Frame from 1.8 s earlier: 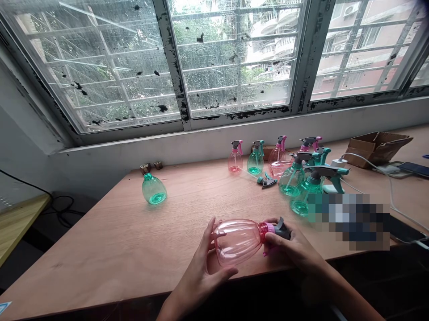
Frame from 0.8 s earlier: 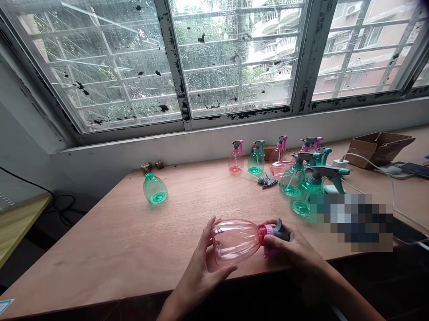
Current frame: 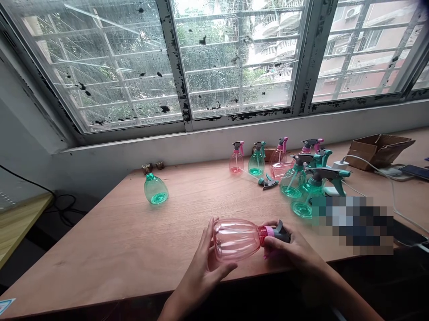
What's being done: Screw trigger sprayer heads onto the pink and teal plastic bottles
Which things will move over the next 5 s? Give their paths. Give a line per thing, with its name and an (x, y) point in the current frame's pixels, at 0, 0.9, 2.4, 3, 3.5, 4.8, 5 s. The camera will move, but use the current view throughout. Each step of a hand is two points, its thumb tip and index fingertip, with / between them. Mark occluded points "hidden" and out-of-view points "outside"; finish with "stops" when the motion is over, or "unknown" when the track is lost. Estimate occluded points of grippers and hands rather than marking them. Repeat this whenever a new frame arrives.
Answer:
pink spray bottle with trigger head: (239, 240) (238, 242) (241, 239) (244, 239) (245, 242) (230, 225) (224, 191)
left hand: (233, 262)/(214, 217) (232, 264)/(213, 219) (234, 264)/(216, 218) (232, 260)/(217, 219) (235, 267)/(219, 224) (234, 237)/(228, 207) (225, 191)/(223, 183)
right hand: (264, 238)/(261, 231) (264, 238)/(262, 235) (266, 240)/(265, 239) (267, 237)/(267, 240) (266, 235)/(268, 241) (244, 219)/(237, 207) (245, 186)/(244, 182)

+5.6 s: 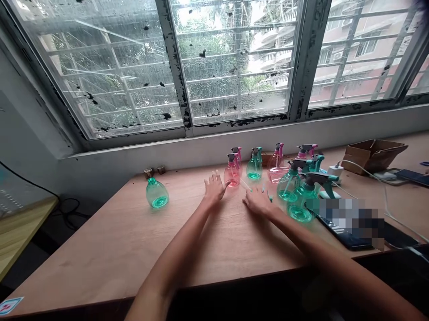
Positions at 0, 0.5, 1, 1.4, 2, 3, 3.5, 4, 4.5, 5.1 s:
teal plastic bottle: (157, 193) (157, 193) (190, 221) (208, 233) (206, 236) (220, 238) stops
teal and grey trigger sprayer head: (259, 208) (251, 228) (269, 227) (273, 232) (280, 233) (261, 241) (262, 245) stops
left hand: (226, 180)/(222, 173) (157, 187)/(151, 181) (190, 228)/(193, 205) (205, 244)/(207, 215) (211, 249)/(204, 216) (224, 255)/(202, 218) stops
right hand: (245, 200)/(246, 194) (242, 248)/(233, 234) (272, 210)/(255, 213) (272, 213)/(257, 219) (276, 209)/(263, 223) (248, 240)/(249, 234) (249, 243)/(250, 237) stops

